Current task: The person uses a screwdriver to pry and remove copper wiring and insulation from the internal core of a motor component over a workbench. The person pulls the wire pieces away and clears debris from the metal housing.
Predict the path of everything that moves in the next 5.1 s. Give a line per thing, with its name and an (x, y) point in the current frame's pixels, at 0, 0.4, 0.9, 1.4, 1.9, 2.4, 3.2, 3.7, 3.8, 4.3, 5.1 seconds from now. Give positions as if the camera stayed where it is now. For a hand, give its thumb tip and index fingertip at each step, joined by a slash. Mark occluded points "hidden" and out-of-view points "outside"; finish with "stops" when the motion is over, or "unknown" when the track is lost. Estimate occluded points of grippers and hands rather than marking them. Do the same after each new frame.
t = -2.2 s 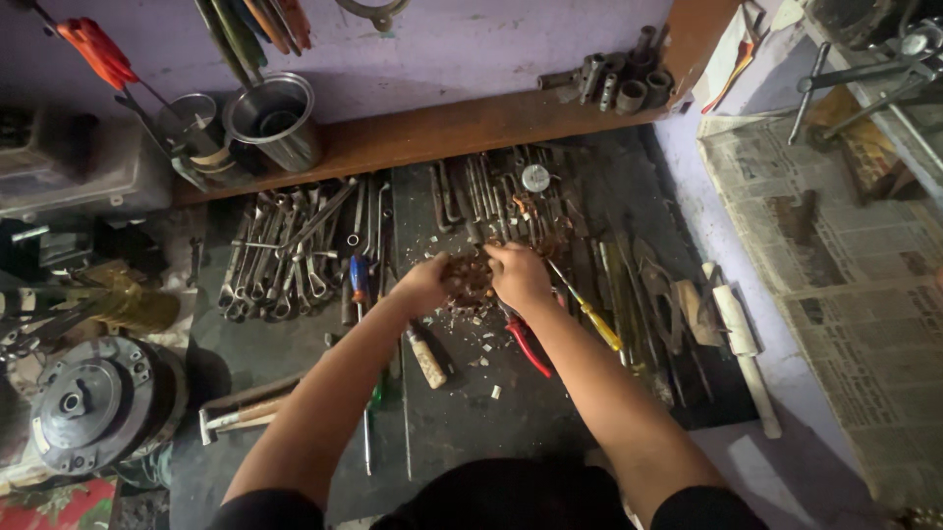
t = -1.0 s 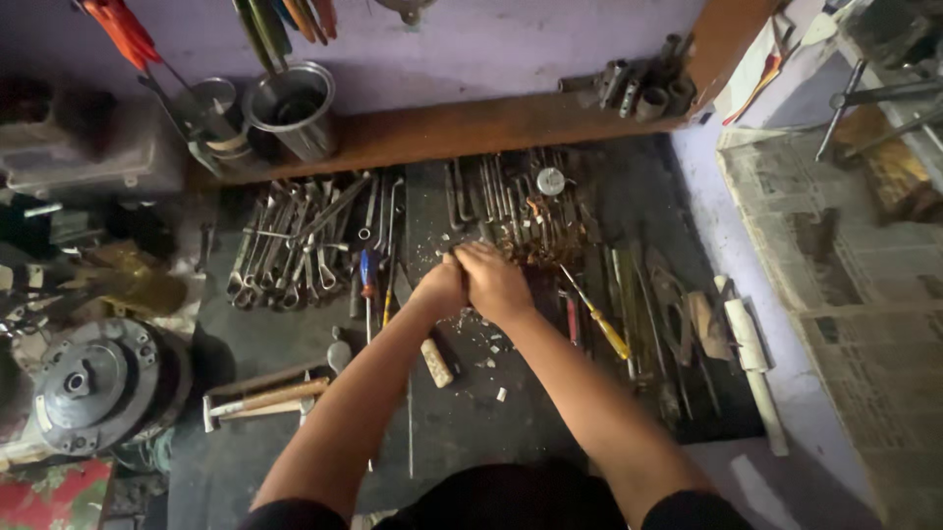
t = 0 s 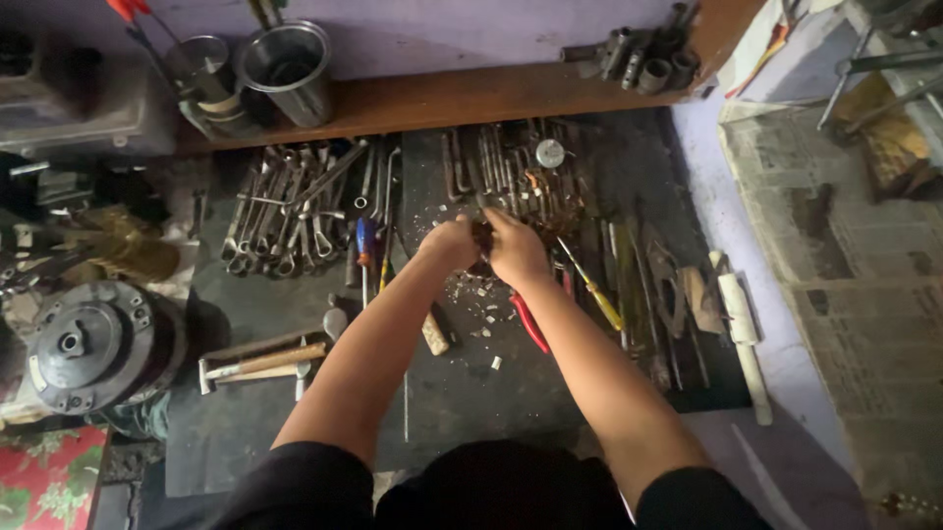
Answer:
left hand: (474, 246)/(461, 230) (480, 259)/(474, 241) (487, 232)/(475, 229) (489, 243)/(473, 238) (486, 226)/(477, 223) (485, 223)/(475, 232) (498, 238)/(483, 225) (490, 225)/(482, 223) (489, 225)/(476, 227) (491, 229)/(478, 228) (487, 228)/(482, 223)
right hand: (497, 232)/(488, 204) (474, 213)/(471, 205) (480, 203)/(486, 219) (494, 208)/(502, 218) (476, 201)/(483, 216) (476, 200)/(483, 218) (503, 199)/(511, 214) (484, 198)/(490, 217) (488, 196)/(492, 213) (491, 206)/(493, 221) (485, 209)/(486, 211)

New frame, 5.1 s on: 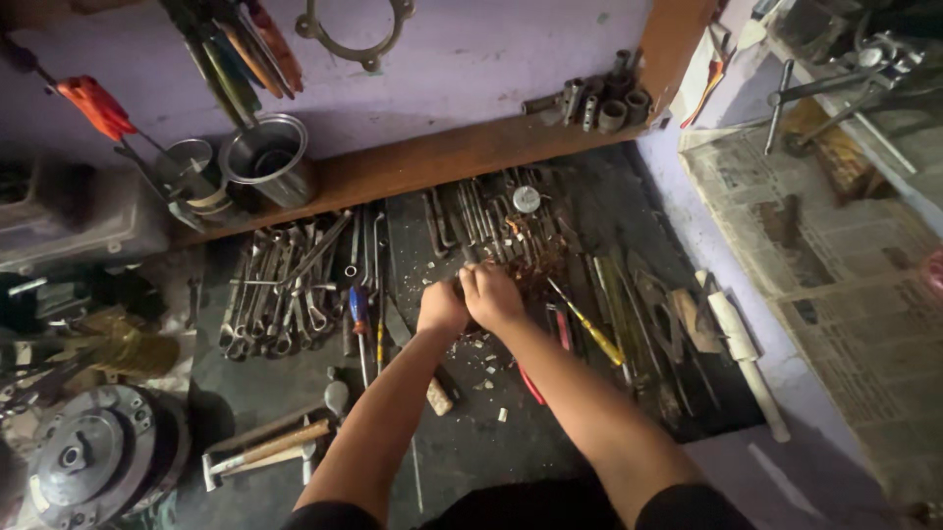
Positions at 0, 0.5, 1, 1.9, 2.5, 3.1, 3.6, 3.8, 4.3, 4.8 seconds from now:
left hand: (471, 286)/(466, 282) (475, 299)/(467, 290) (478, 306)/(466, 296) (485, 311)/(468, 295) (470, 304)/(459, 284) stops
right hand: (466, 269)/(468, 270) (449, 290)/(455, 269) (468, 279)/(472, 268) (472, 287)/(472, 276) (474, 303)/(452, 265) (469, 313)/(485, 267) (480, 309)/(479, 257) (488, 306)/(472, 262) (492, 297)/(478, 269) (487, 297)/(480, 277)

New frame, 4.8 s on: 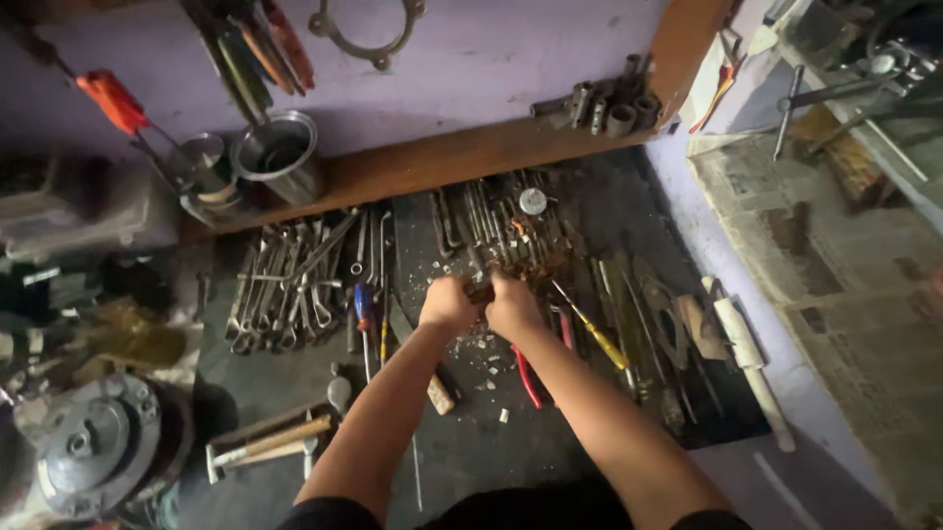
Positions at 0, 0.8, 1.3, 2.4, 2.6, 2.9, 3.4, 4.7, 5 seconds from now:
right hand: (492, 298)/(485, 278) (489, 302)/(484, 256) (488, 293)/(469, 272) (494, 288)/(477, 267) (482, 298)/(463, 274) (505, 296)/(489, 267) (502, 290)/(488, 268) (500, 289)/(486, 263) (488, 297)/(470, 269)

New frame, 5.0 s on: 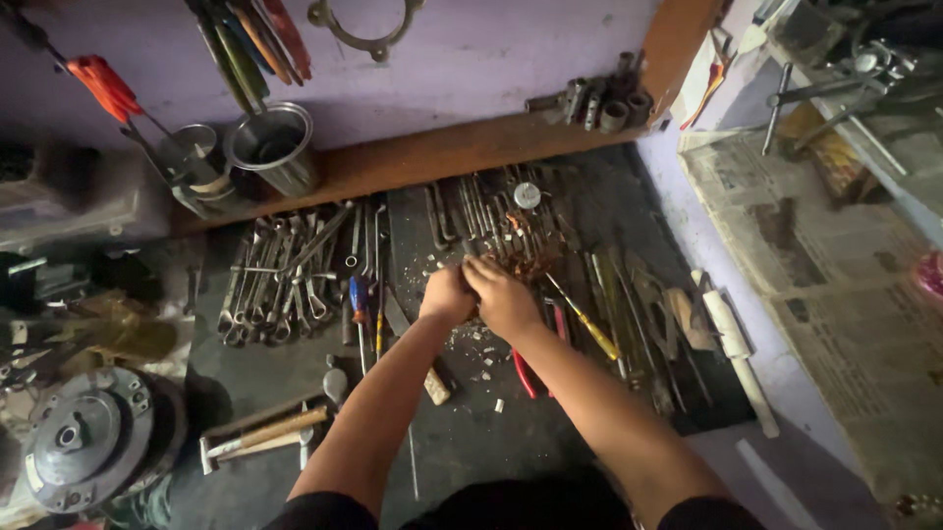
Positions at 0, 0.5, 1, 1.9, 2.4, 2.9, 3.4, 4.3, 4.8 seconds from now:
right hand: (487, 292)/(469, 264) (507, 295)/(492, 265) (491, 306)/(466, 265) (483, 285)/(462, 263) (488, 286)/(468, 257) (484, 297)/(466, 267) (490, 297)/(477, 257) (480, 297)/(468, 256) (490, 301)/(469, 259)

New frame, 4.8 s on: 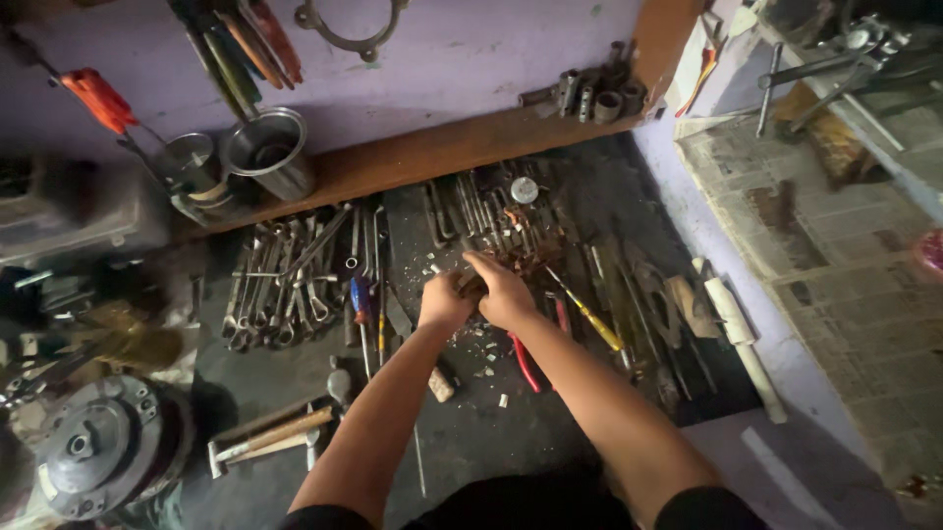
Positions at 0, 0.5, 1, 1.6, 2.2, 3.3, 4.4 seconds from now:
left hand: (480, 289)/(466, 279) (453, 286)/(443, 256) (456, 281)/(451, 266) (457, 285)/(449, 269) (468, 302)/(461, 281) (463, 302)/(461, 280) (450, 289)/(438, 261)
right hand: (488, 296)/(466, 255) (495, 277)/(499, 255) (464, 276)/(468, 261) (463, 279)/(470, 269) (483, 281)/(476, 281) (481, 277)/(477, 274) (507, 295)/(507, 286)

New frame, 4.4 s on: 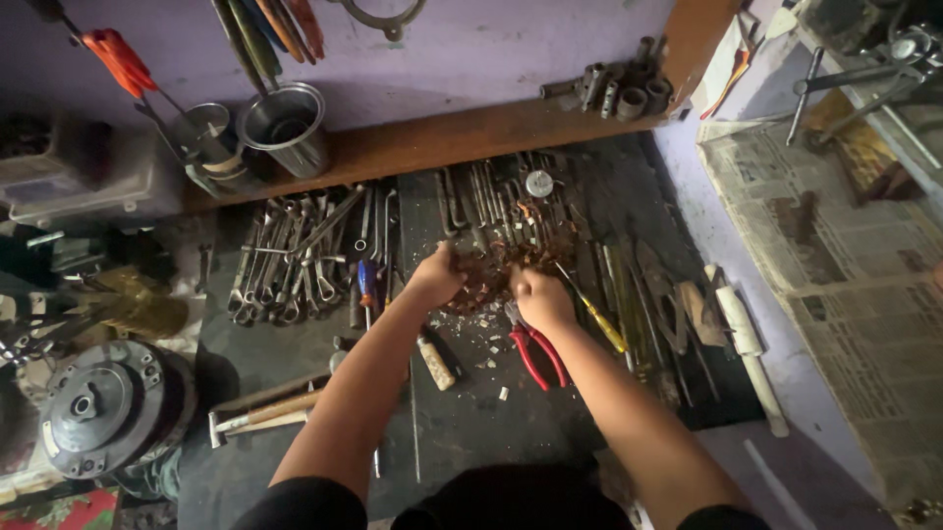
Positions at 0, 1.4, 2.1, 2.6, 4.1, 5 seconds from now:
right hand: (519, 286)/(519, 277) (516, 273)/(515, 265) (495, 289)/(477, 260) (492, 288)/(479, 257) (485, 257)/(481, 245) (482, 257)/(472, 240)

